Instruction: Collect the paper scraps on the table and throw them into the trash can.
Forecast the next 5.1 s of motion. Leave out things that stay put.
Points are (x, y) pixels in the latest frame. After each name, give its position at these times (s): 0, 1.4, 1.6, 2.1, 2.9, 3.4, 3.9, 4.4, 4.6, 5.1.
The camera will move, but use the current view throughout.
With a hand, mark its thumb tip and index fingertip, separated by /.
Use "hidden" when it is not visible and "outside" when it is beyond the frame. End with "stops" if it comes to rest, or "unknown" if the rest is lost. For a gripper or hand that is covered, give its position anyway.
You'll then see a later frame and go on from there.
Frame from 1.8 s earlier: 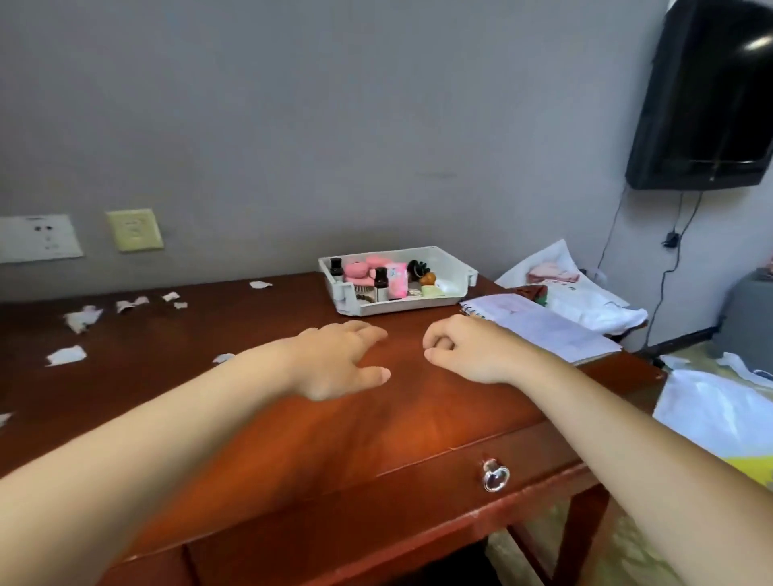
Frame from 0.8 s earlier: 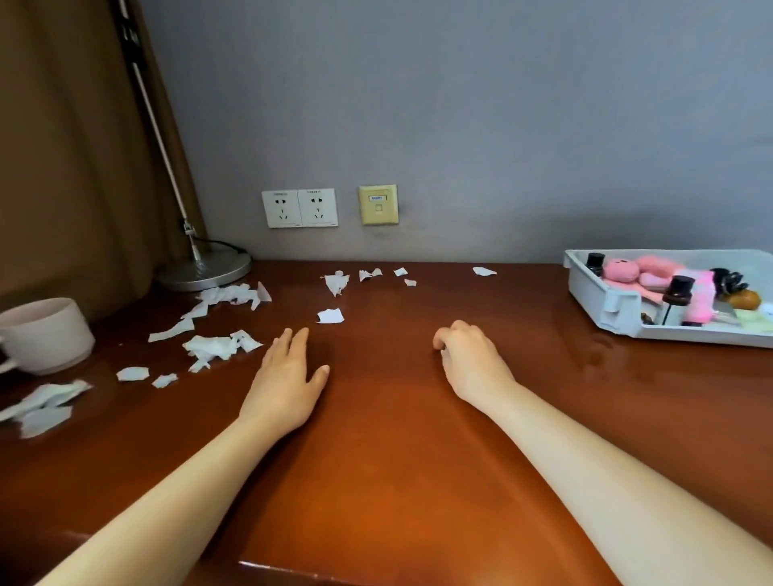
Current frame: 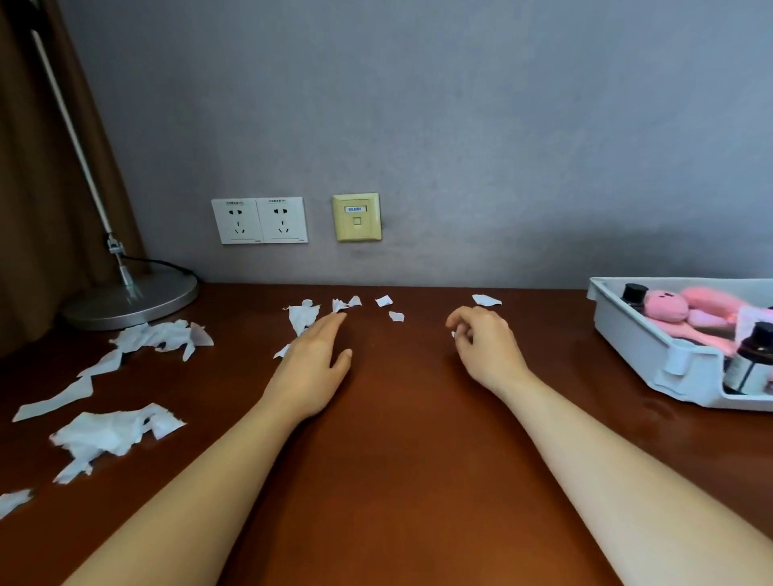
small bunch of white paper scraps: (302, 315) (323, 311) (322, 314) (332, 307) (346, 304) (355, 301) (348, 310) (354, 343) (356, 363) (354, 386)
small bunch of white paper scraps: (486, 300) (416, 310) (407, 313) (391, 303) (374, 299) (381, 298) (394, 296) (427, 325) (447, 348) (479, 383)
left hand: (350, 346)/(343, 306) (340, 313)/(313, 288) (339, 311)/(313, 295) (345, 313)/(326, 300) (354, 307)/(354, 292) (355, 304)/(354, 300) (356, 304)/(352, 306) (364, 339)/(361, 342) (371, 361)/(361, 358) (364, 382)/(356, 380)
right hand: (466, 324)/(448, 325) (391, 311)/(395, 298) (389, 312)/(395, 318) (371, 302)/(383, 303) (358, 298)/(365, 294) (366, 296)/(370, 300) (377, 288)/(385, 298) (407, 313)/(416, 330) (425, 331)/(434, 352) (449, 361)/(459, 387)

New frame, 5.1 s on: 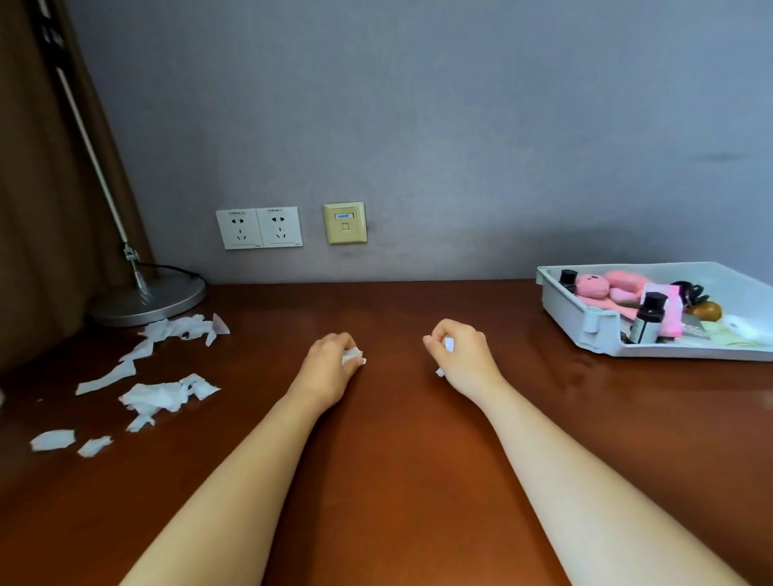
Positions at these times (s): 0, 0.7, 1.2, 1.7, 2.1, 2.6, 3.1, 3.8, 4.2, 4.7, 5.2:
small bunch of white paper scraps: (353, 355) (428, 399) outside outside outside outside hidden hidden hidden hidden hidden
small bunch of white paper scraps: (448, 347) (539, 390) outside outside outside outside hidden hidden hidden hidden hidden
left hand: (360, 353)/(353, 353) (453, 395)/(439, 408) outside outside outside outside outside outside outside (647, 568)/(604, 458) (189, 516)/(166, 437)
right hand: (425, 332)/(433, 348) (501, 368)/(512, 392) outside outside outside outside outside outside outside (658, 518)/(621, 489) (259, 504)/(257, 435)

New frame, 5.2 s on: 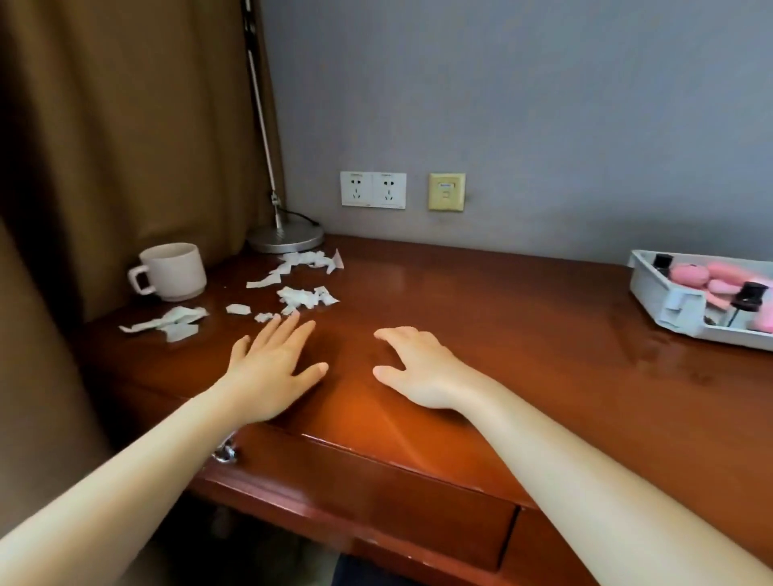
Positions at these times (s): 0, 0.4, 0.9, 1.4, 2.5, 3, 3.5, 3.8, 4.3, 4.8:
bunch of large white paper scraps: (172, 323) (172, 323) (212, 288) (242, 286) (246, 261) (265, 256) (354, 272) (495, 296) outside outside
bunch of white paper scraps: (304, 297) (304, 297) (294, 298) (293, 305) (301, 294) (315, 285) (406, 306) (528, 327) outside hidden
left hand: (327, 360)/(314, 312) (233, 320)/(195, 283) (250, 307)/(218, 282) (272, 312)/(272, 294) (258, 286)/(272, 300) (277, 283)/(285, 300) (367, 295)/(366, 320) (491, 314)/(479, 347) outside unknown
right hand: (371, 362)/(371, 325) (304, 328)/(317, 289) (286, 307)/(298, 273) (282, 302)/(281, 289) (291, 286)/(299, 299) (308, 277)/(310, 292) (399, 293)/(392, 312) (517, 311)/(512, 335) outside unknown

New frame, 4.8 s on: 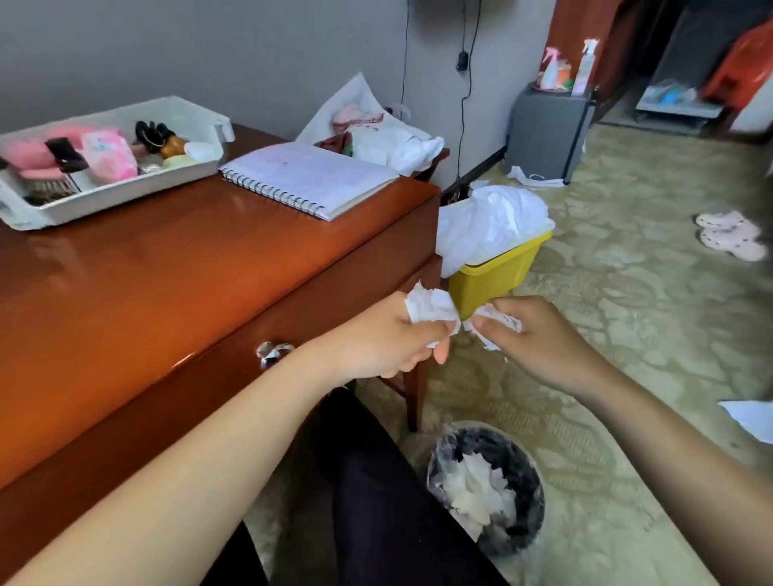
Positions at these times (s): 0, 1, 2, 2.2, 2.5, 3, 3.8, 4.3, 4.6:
bunch of large white paper scraps: (431, 307) (477, 457) hidden hidden hidden hidden hidden hidden hidden
bunch of white paper scraps: (493, 323) (504, 459) hidden hidden hidden hidden hidden hidden hidden
left hand: (449, 322)/(441, 355) (476, 468)/(474, 481) (476, 436)/(469, 415) (470, 414)/(460, 389) (432, 393)/(425, 347) (128, 356)/(139, 269) unknown
right hand: (473, 317)/(490, 347) (496, 464)/(507, 463) (495, 435)/(492, 421) (484, 408)/(478, 390) (446, 370)/(434, 346) (165, 329)/(142, 301) outside outside unknown

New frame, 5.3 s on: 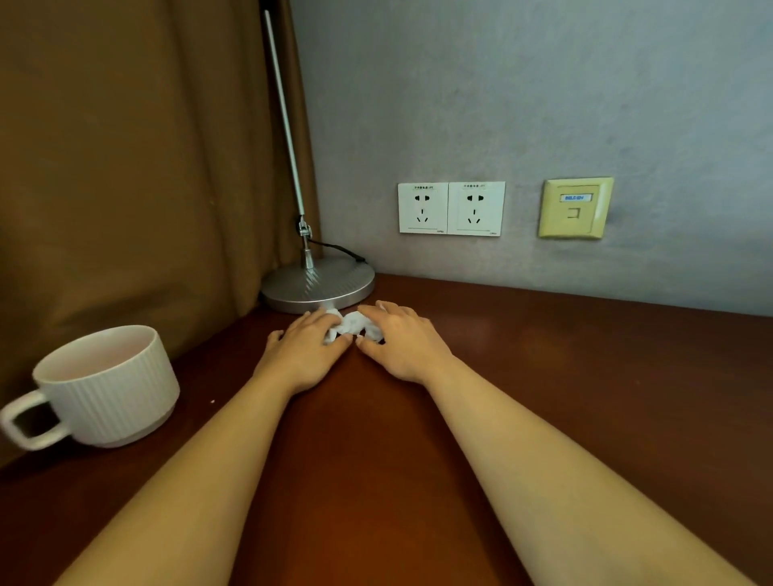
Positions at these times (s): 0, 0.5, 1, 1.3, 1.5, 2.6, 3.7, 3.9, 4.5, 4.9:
bunch of torn white paper strips: (336, 323) (337, 325) (342, 323) (341, 322) (341, 328) (455, 468) (341, 325) (341, 331) (625, 492) hidden
bunch of torn white paper pieces: (364, 325) (369, 330) (375, 326) (380, 324) (392, 326) (623, 485) (493, 362) (511, 375) outside hidden
left hand: (350, 329)/(343, 314) (350, 322)/(341, 306) (356, 324)/(336, 297) (354, 321)/(335, 304) (350, 326)/(337, 316) (472, 433)/(467, 443) (350, 318)/(347, 324) (353, 319)/(351, 323) (673, 459)/(690, 494) unknown
right hand: (355, 336)/(359, 301) (364, 332)/(366, 324) (376, 323)/(367, 316) (382, 320)/(374, 314) (392, 319)/(389, 319) (623, 483)/(596, 475) (493, 352)/(482, 354) (513, 364)/(500, 372) outside unknown

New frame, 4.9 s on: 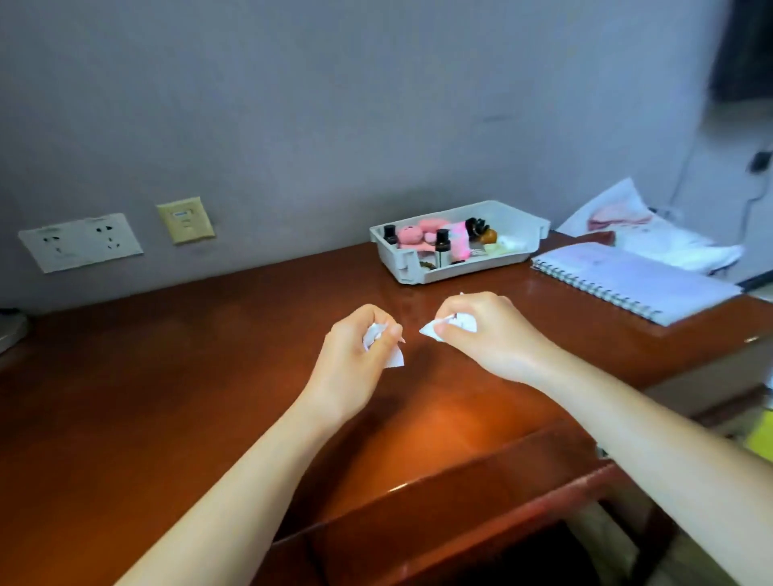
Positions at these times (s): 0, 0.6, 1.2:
bunch of torn white paper strips: (383, 343) outside outside
bunch of torn white paper pieces: (449, 325) outside outside
left hand: (397, 317)/(402, 337) outside outside
right hand: (433, 322)/(430, 329) outside outside

